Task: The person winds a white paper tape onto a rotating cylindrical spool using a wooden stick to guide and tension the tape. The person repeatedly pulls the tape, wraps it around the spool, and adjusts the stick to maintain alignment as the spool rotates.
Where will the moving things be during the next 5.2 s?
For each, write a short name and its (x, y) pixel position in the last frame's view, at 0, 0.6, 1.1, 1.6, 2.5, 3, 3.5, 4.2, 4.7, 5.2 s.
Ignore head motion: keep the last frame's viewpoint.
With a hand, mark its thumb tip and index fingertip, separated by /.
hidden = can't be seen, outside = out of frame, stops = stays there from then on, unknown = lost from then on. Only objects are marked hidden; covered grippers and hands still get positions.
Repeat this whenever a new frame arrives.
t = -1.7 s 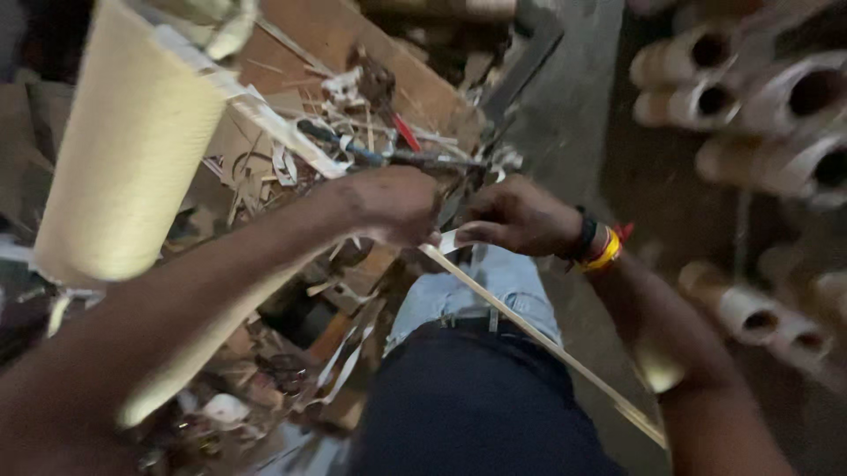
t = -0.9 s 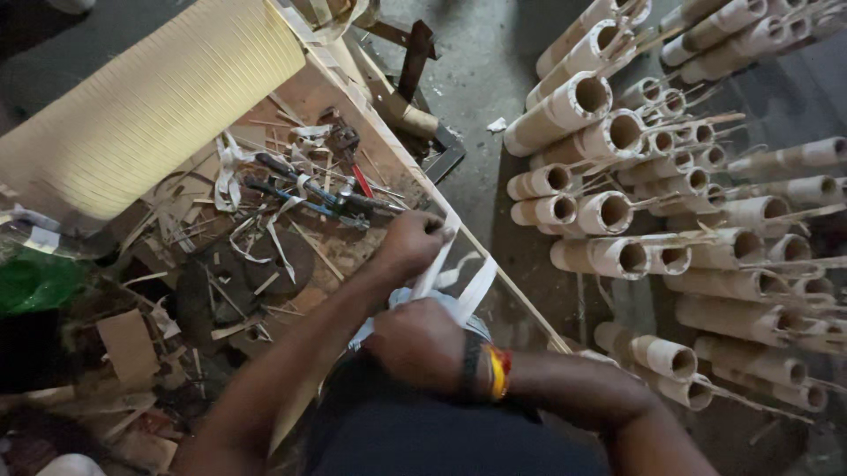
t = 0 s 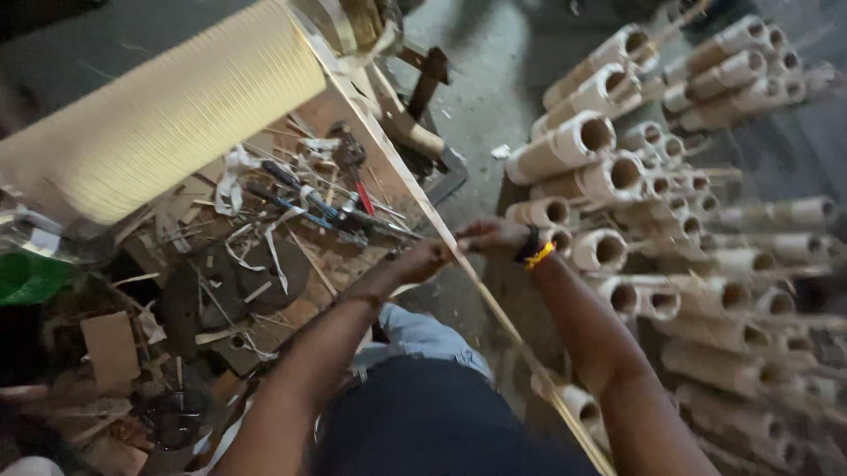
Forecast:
cream wound cylindrical spool: (165, 119) (165, 119) (169, 115) (170, 115) (177, 114) (178, 112) (176, 114) (179, 113) (174, 109) (170, 102)
white tape length: (447, 241) (444, 228) (446, 216) (441, 220) (447, 216) (439, 205) (435, 197) (432, 187) (423, 186) (419, 181)
long flat tan guide strip: (483, 291) (448, 232) (443, 213) (431, 209) (434, 200) (432, 194) (430, 186) (429, 179) (426, 167) (433, 168)
left hand: (461, 251)/(465, 257) (452, 247)/(449, 243) (319, 5)/outside (318, 15)/outside (320, 11)/outside outside outside outside outside (308, 0)/(316, 30)
right hand: (459, 249)/(445, 253) (460, 238)/(458, 258) (459, 226)/(465, 252) (454, 231)/(459, 257) (456, 225)/(462, 251) (450, 211)/(452, 236) (444, 201)/(448, 229) (438, 188)/(441, 215) (413, 149)/(418, 180) (397, 124)/(403, 158)

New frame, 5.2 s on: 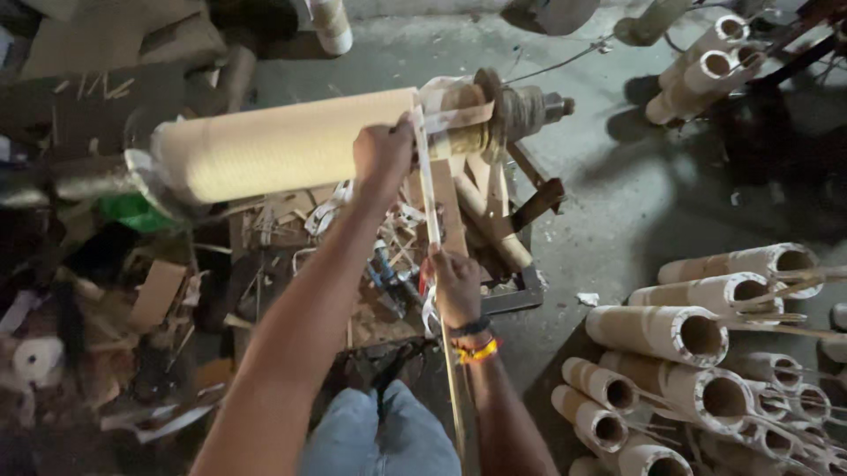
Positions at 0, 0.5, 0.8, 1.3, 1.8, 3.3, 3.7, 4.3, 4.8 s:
white tape length: (430, 307) (434, 322) (438, 320) (436, 318) (434, 317) (427, 272) (427, 264) (424, 255) (420, 250)
long flat tan guide strip: (442, 304) (445, 323) (447, 329) (448, 323) (448, 328) (447, 308) (445, 301) (443, 292) (437, 283)
left hand: (409, 119)/(410, 141) (425, 120)/(434, 133) (438, 131)/(443, 130) (434, 133)/(439, 122) (433, 104)/(422, 88) (416, 101)/(410, 104) (425, 112)/(418, 91) (418, 97)/(416, 88) (409, 93)/(424, 93)
right hand: (436, 246)/(429, 277) (434, 242)/(427, 269) (435, 236)/(427, 262) (439, 237)/(429, 262) (438, 239)/(431, 267) (427, 167)/(423, 199) (428, 157)/(420, 190) (423, 138)/(415, 172) (419, 142)/(410, 176)

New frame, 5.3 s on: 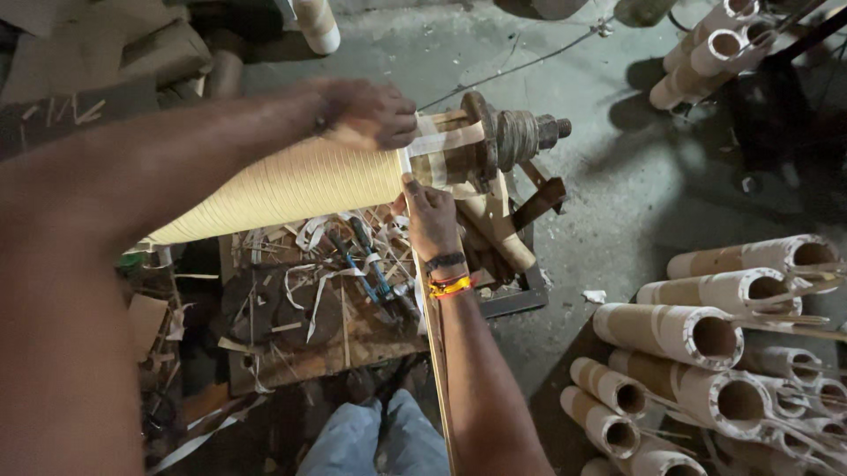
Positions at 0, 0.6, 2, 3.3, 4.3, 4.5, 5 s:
white tape length: (420, 284) (414, 288) (413, 296) (403, 242) stops
long flat tan guide strip: (431, 321) (429, 332) (427, 342) stops
left hand: (392, 138)/(404, 130) (408, 141)/(405, 126) (412, 133)/(414, 130) (420, 135)/(417, 122) (415, 125)/(414, 122) stops
right hand: (408, 177)/(399, 209) (410, 177)/(402, 210) (402, 166)/(415, 153) (405, 167)/(416, 175) (437, 167)/(430, 148) (426, 169)/(427, 147) (425, 174)/(427, 149)

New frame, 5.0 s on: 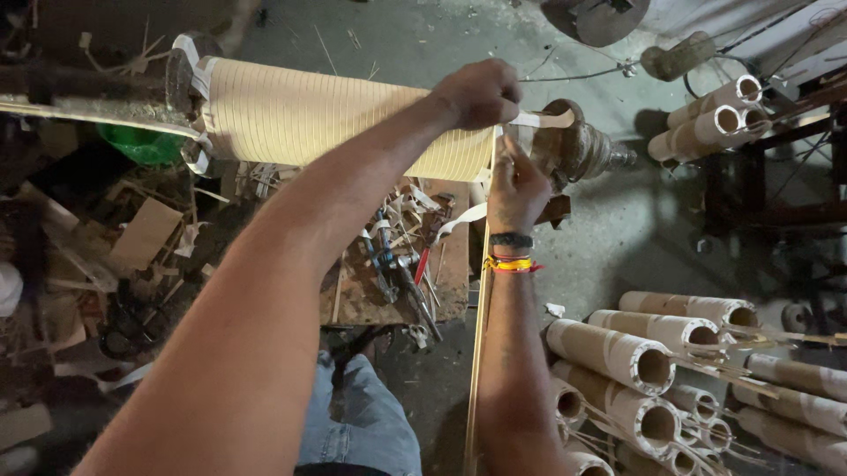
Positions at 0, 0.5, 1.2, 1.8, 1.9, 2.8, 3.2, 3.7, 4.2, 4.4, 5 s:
white tape length: (463, 217) (465, 228) (443, 247) (488, 194) (538, 240) (536, 243) (531, 269) (522, 285) (516, 278) (513, 276) (510, 268)
long flat tan guide strip: (480, 311) (484, 294) (484, 294) (477, 310) (476, 291) (475, 202) (477, 205) (468, 244) (464, 262) (467, 256) (467, 244)
left hand: (509, 111)/(510, 105) (496, 104)/(499, 91) (454, 178)/(459, 186) (483, 240)/(479, 232) (527, 354)/(528, 334) (118, 136)/(72, 90) (47, 74)/(55, 63) (84, 147)/(137, 113) (455, 150)/(485, 114) (453, 157)/(484, 124) (441, 156)/(481, 119)
right hand: (503, 160)/(511, 138) (491, 178)/(495, 168) (445, 204)/(443, 194) (482, 154)/(495, 148) (503, 147)/(497, 156) (508, 130)/(506, 154) (508, 132)/(504, 154) (518, 145)/(507, 154) (504, 142)/(496, 140) (510, 137)/(483, 143) (506, 137)/(469, 146)

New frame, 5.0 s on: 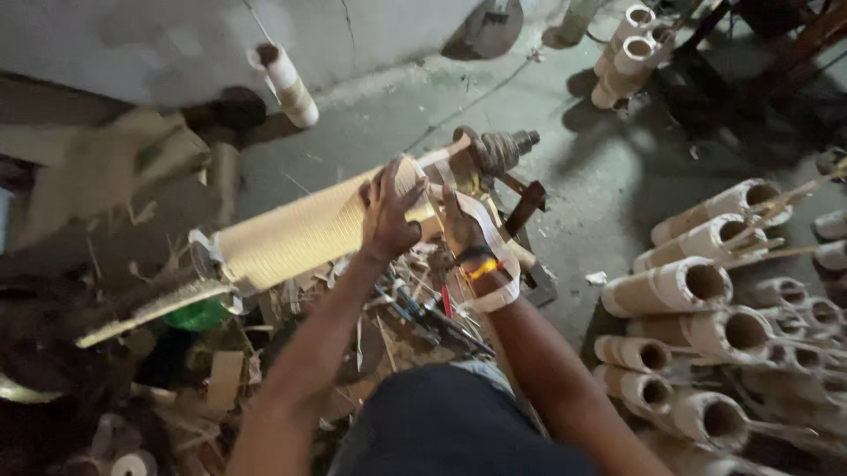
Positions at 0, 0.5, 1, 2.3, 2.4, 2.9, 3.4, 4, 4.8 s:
white tape length: (507, 271) (444, 247) (423, 243) (417, 299) (415, 294) (445, 210) (444, 204) (397, 304) (484, 249)
long flat tan guide strip: (461, 271) (465, 278) (469, 286) stops
left hand: (410, 222)/(422, 185) (416, 190)/(415, 186) (422, 206)/(429, 176) (426, 218)/(430, 206) (429, 216)/(434, 209) (466, 207)/(466, 209) (441, 229)/(443, 240) (438, 213)/(430, 220) (457, 230)/(456, 221)
right hand: (447, 185)/(430, 202) (416, 226)/(415, 213) (397, 282)/(400, 272) (401, 344)/(392, 340) (424, 313)/(417, 316) (447, 196)/(450, 198) (447, 186)/(459, 196) (363, 384)/(365, 376) (518, 278)/(521, 274)

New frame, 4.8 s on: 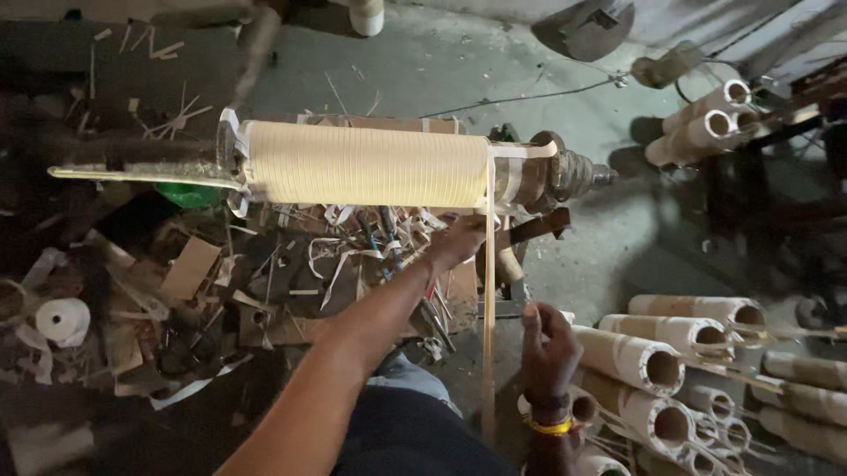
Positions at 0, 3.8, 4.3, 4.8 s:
white tape length: (510, 264) hidden (347, 285) (376, 282)
left hand: (492, 232)/(491, 221) outside outside outside

